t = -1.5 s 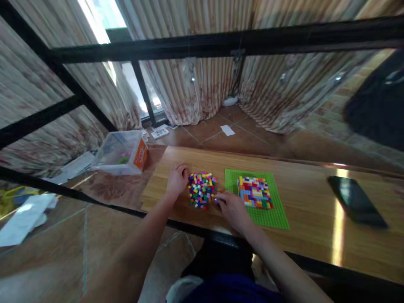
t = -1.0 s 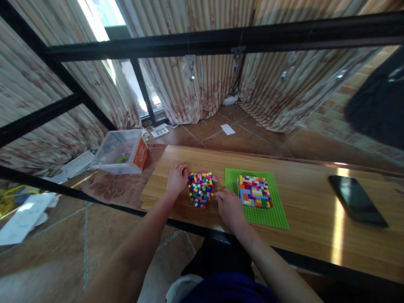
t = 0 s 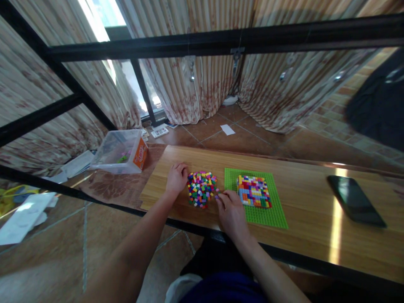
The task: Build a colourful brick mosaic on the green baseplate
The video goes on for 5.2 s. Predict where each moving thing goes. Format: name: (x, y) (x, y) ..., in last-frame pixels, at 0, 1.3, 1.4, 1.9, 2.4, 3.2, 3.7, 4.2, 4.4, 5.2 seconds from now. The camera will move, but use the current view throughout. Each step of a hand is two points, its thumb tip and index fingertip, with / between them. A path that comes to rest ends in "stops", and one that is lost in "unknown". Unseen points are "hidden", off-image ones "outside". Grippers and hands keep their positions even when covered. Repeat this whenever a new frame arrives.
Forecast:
small pale lilac brick: (216, 194) (268, 179) (267, 179) (265, 179) (265, 178) hidden hidden hidden hidden hidden
small grey brick: hidden (217, 190) (217, 190) (217, 190) (217, 190) (217, 190) (217, 191) (255, 187) (269, 181) (265, 180)
right hand: (218, 198)/(216, 197) (271, 181)/(267, 181) (269, 180)/(265, 180) (265, 181)/(261, 178) (265, 180)/(260, 180) (265, 182)/(261, 180) (220, 194)/(218, 195) (258, 189)/(252, 187) (273, 181)/(267, 181) (266, 181)/(262, 179)

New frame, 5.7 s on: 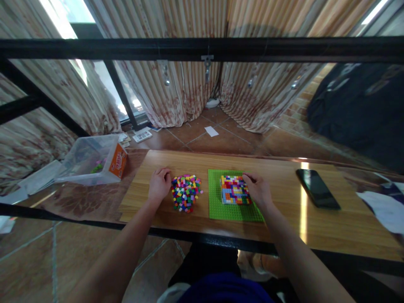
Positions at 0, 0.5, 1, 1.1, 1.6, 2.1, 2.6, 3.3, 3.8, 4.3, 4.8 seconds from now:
small pink brick: hidden (202, 192) (202, 192) (202, 192) (200, 194) (245, 187) (246, 182) (246, 180) (246, 180) (247, 179) hidden
right hand: (244, 175)/(241, 175) (243, 177)/(240, 177) (229, 182)/(226, 179) (213, 189)/(209, 188) (201, 193)/(201, 197) (246, 189)/(244, 188) (246, 181)/(244, 181) (245, 180)/(245, 180) (243, 180)/(246, 179) (244, 179)/(246, 177) (228, 188)/(225, 185)

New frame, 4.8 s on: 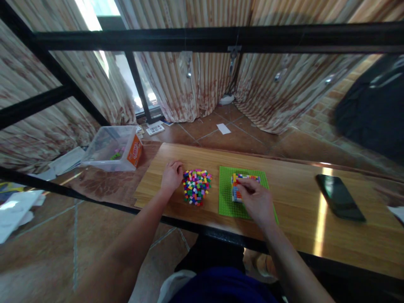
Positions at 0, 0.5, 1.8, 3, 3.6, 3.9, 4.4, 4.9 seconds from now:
small dark toy brick: hidden (207, 192) (260, 183) (261, 181) hidden hidden hidden hidden
right hand: (240, 186)/(237, 183) (209, 194)/(206, 195) (261, 183)/(258, 182) (260, 181)/(258, 180) (256, 183)/(252, 181) (213, 197)/(206, 196) (204, 194)/(201, 193) (211, 195)/(208, 193)

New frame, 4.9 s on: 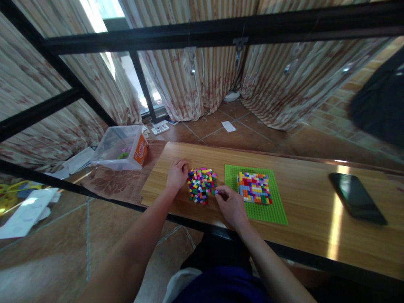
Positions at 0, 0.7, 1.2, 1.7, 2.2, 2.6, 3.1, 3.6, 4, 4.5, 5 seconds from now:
small lavender brick: (217, 192) (215, 189) (210, 189) (214, 190) (211, 186) (241, 182) (266, 180) (267, 181) (267, 178) (265, 177) hidden
right hand: (217, 194)/(214, 192) (216, 189)/(211, 188) (213, 192)/(208, 190) (215, 191)/(210, 191) (212, 189)/(206, 187) (242, 187)/(238, 181) (270, 182)/(265, 182) (267, 180)/(264, 179) (268, 176)/(265, 176) (263, 175)/(263, 176) (298, 193)/(293, 192)

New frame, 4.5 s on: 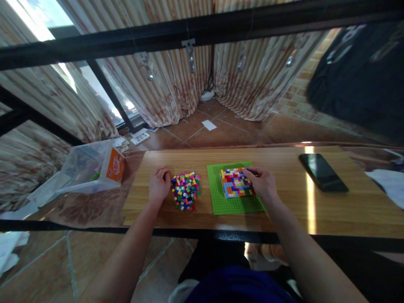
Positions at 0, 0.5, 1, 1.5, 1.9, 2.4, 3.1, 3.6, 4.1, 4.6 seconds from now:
small red brick: hidden hidden hidden hidden hidden hidden (206, 190) (202, 186) (220, 182) (225, 178)
left hand: (167, 175)/(170, 173) (166, 176)/(171, 174) (166, 190)/(171, 185) (172, 187)/(177, 181) (171, 185)/(177, 179) (187, 186)/(189, 184) (209, 188)/(210, 190) (200, 188)/(204, 185) (217, 186)/(223, 185) (222, 180)/(228, 180)
right hand: (242, 170)/(243, 171) (275, 181)/(271, 181) (285, 184)/(282, 186) (285, 184)/(283, 185) (287, 185)/(284, 185) stops

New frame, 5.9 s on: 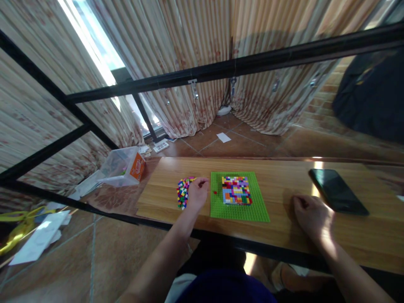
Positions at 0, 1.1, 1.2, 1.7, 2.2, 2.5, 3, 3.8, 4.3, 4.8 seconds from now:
small red brick: (215, 193) (217, 189) (219, 189) (223, 185) (224, 186) (224, 185) (225, 184) (225, 182) hidden hidden
left hand: (207, 183)/(210, 182) (215, 192)/(220, 192) (217, 192)/(221, 192) (221, 188)/(224, 188) (223, 188)/(226, 190) (223, 187)/(225, 187) (223, 186)/(224, 186) (231, 183)/(223, 181) (199, 185)/(202, 184) (201, 186)/(202, 184)

